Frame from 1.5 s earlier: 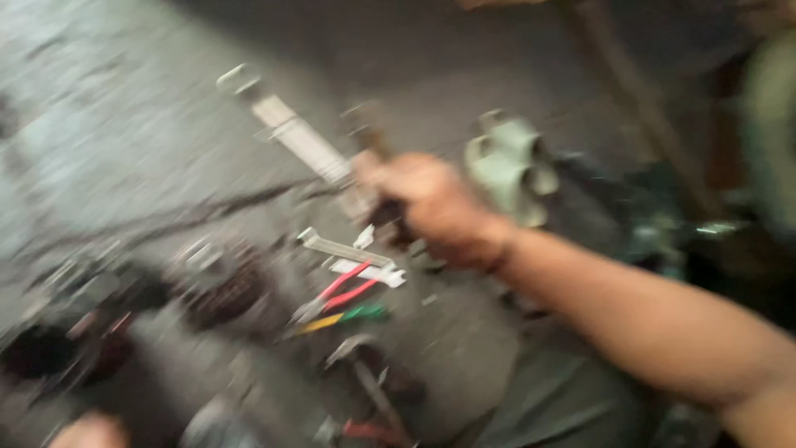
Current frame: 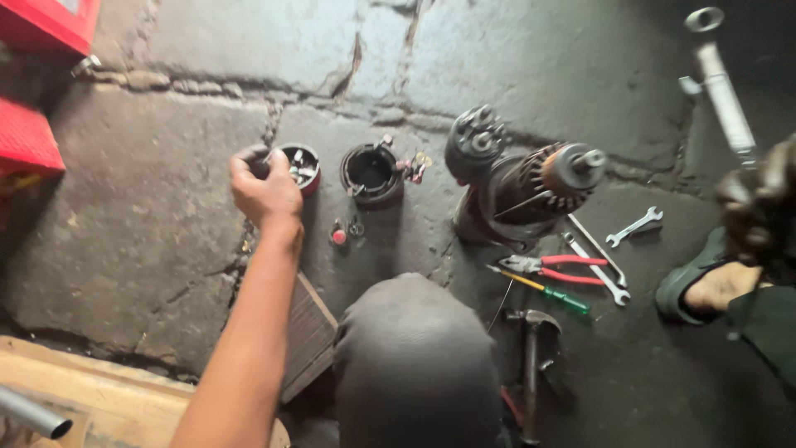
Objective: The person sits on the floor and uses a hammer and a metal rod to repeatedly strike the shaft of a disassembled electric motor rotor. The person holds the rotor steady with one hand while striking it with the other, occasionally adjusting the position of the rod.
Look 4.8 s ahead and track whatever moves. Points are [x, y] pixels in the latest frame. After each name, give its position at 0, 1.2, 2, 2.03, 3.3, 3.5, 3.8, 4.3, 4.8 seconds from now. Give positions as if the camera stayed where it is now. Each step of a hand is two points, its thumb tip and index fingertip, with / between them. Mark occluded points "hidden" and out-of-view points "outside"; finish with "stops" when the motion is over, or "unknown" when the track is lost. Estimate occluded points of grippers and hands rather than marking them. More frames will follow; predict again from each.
long thin metal rod: hidden [699, 315] [696, 140] [689, 145] [601, 136] [609, 135] [601, 153] [613, 165] [616, 178]
flat rusty metal blade: hidden [791, 199] hidden hidden [792, 147] outside [786, 86] [769, 93] [749, 107]
long silver combination wrench: [724, 97] [675, 279] [474, 354] [478, 355] [592, 342] stops
small silver open-end wrench: [715, 115] [706, 178] [539, 320] [543, 323] [626, 361] stops
left hand: [278, 150]/[266, 151] [587, 124]/[572, 157] [530, 338]/[509, 333] [535, 339]/[512, 334] [562, 176]/[556, 141] [564, 177]/[551, 139] [574, 184]/[559, 158] [595, 197]/[583, 175] [599, 196]/[605, 176]
right hand: outside/[779, 207] [784, 154]/[684, 202] [683, 157]/[670, 175] [678, 161]/[666, 176] outside/[689, 119] [729, 131]/[714, 83] [693, 119]/[686, 94] [684, 120]/[678, 100] [663, 142]/[651, 129]

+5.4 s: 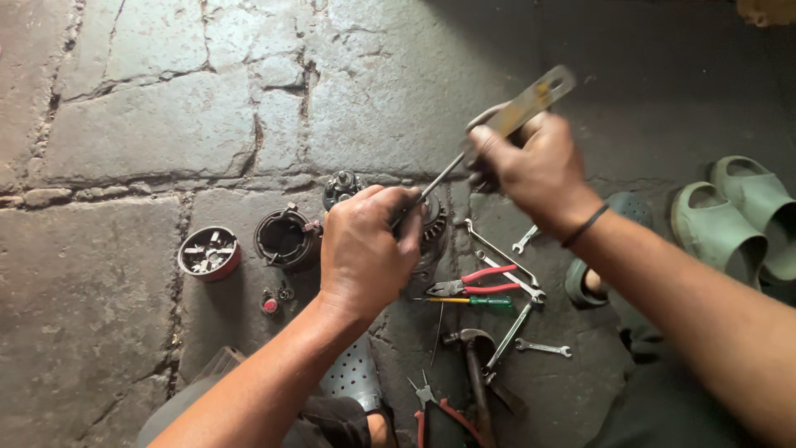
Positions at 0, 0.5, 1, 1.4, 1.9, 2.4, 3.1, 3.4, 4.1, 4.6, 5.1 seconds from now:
flat rusty metal blade: [520, 113] [495, 134] [478, 141] [496, 132] [521, 108] [471, 149] [495, 124] [510, 104] [510, 99] [466, 140] [504, 109]
right hand: [470, 141]/[466, 151] [454, 156]/[451, 159] [445, 163]/[446, 165] [458, 159]/[452, 163] [487, 139]/[483, 138] [444, 175]/[447, 163] [457, 151]/[459, 151] [467, 134]/[469, 138] [465, 135]/[469, 142] [446, 161]/[453, 162] [458, 141]/[459, 157]

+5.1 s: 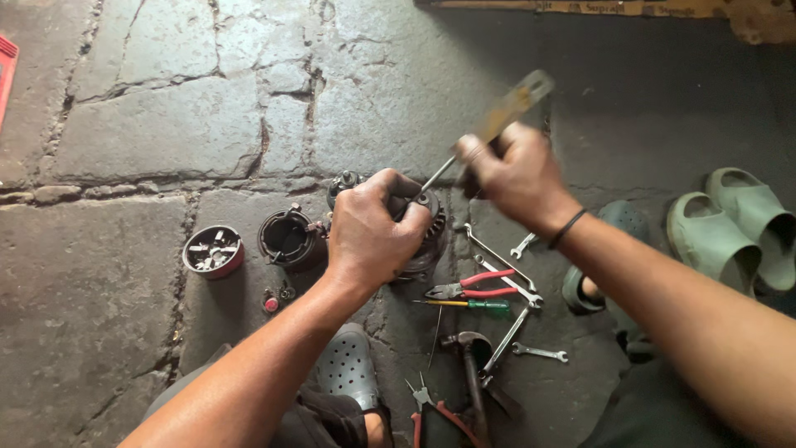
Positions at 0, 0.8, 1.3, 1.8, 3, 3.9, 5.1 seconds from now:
long thin metal rod: [434, 178] [432, 179] [432, 185] [426, 189] [427, 182] [422, 184] [390, 189]
flat rusty metal blade: [505, 117] [499, 132] [509, 131] [482, 141] [513, 110] [510, 120] [460, 120]
left hand: [417, 203]/[414, 192] [413, 198]/[406, 200] [414, 204]/[406, 198] [417, 201]/[405, 201] [389, 189]/[408, 194] [363, 152]/[404, 194] [351, 139]/[384, 188]
right hand: [460, 146]/[460, 162] [487, 141]/[465, 163] [490, 141]/[472, 169] [459, 160]/[457, 173] [469, 134]/[468, 150] [464, 135]/[467, 159] [430, 143]/[446, 161]

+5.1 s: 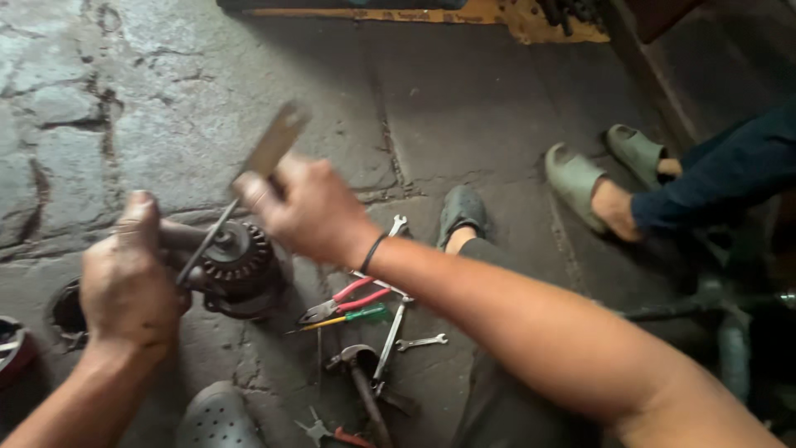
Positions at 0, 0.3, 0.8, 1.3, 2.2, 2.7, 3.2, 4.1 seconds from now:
long thin metal rod: [209, 239] [209, 264] [234, 244] [256, 196] [237, 153] [221, 151] [235, 162] [215, 175]
flat rusty metal blade: [270, 149] [243, 207] [283, 179] [331, 144] [333, 179] [348, 171] [353, 153] [255, 302]
left hand: [133, 195]/[204, 238] [148, 196]/[207, 231] [174, 197]/[234, 238] [208, 202]/[222, 239] [260, 211]/[266, 219] [175, 195]/[226, 227] [204, 210]/[217, 209] [107, 170]/[218, 196]
right hand: [239, 181]/[269, 194] [224, 237]/[235, 229] [250, 203]/[270, 225] [301, 163]/[292, 209] [315, 196]/[306, 233] [325, 185]/[328, 236] [334, 196]/[334, 188] [275, 308]/[270, 294]

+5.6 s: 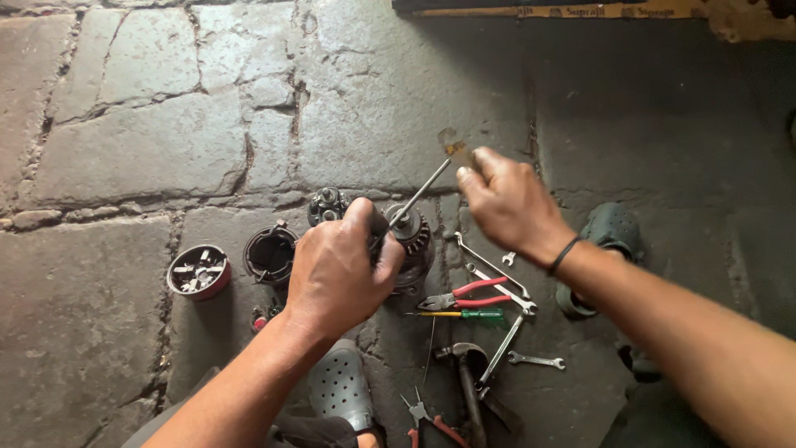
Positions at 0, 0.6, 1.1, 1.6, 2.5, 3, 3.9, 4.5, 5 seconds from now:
long thin metal rod: [415, 199] [421, 192] [411, 199] [406, 194] [410, 201] [423, 187] [414, 196] [415, 193] [393, 156]
flat rusty metal blade: [463, 158] [405, 214] [449, 163] [438, 177] [446, 172] [405, 206] [454, 160] [488, 158] [492, 184]
left hand: [395, 238]/[370, 231] [395, 236]/[371, 230] [396, 234]/[375, 227] [394, 227]/[376, 218] [398, 226]/[376, 217] [397, 223]/[378, 218] [395, 226]/[374, 222] [389, 222]/[373, 222] [369, 186]/[368, 188]
right hand: [454, 170]/[461, 177] [419, 222]/[422, 215] [449, 179]/[457, 171] [437, 202]/[442, 201] [452, 182]/[466, 200] [422, 213]/[430, 212] [444, 174]/[452, 183] [482, 180]/[483, 189] [482, 186]/[471, 182]

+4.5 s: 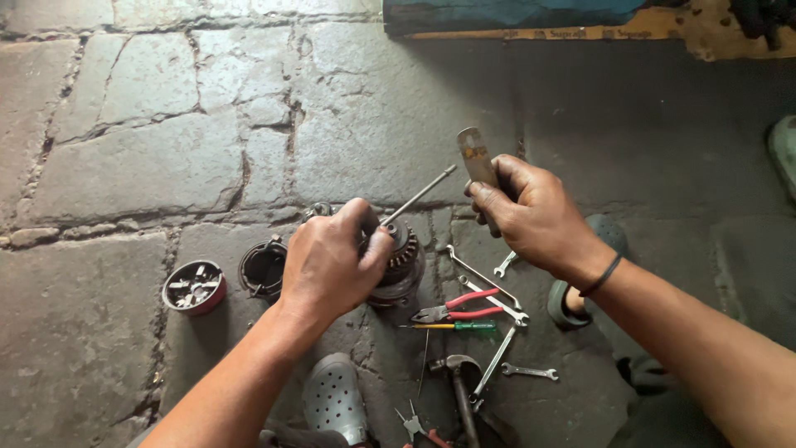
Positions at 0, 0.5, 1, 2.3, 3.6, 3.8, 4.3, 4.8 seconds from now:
long thin metal rod: [410, 202] [389, 166] [432, 159] [469, 198] [438, 197] [437, 209] [451, 183] [445, 164]
flat rusty metal blade: [479, 168] [484, 193] [504, 176] [602, 143] [555, 182] [509, 198] [529, 154] [566, 125]
left hand: [385, 230]/[370, 230] [365, 196]/[364, 197] [405, 201]/[407, 204] [425, 211]/[439, 236] [424, 213]/[394, 222] [427, 224]/[401, 225] [418, 203]/[408, 199] [383, 191]/[383, 179]
right hand: [474, 189]/[475, 198] [474, 194]/[463, 191] [461, 198]/[463, 204] [556, 145]/[531, 141] [523, 179]/[528, 170] [471, 217]/[510, 203] [506, 167]/[508, 161] [533, 140]/[524, 147]

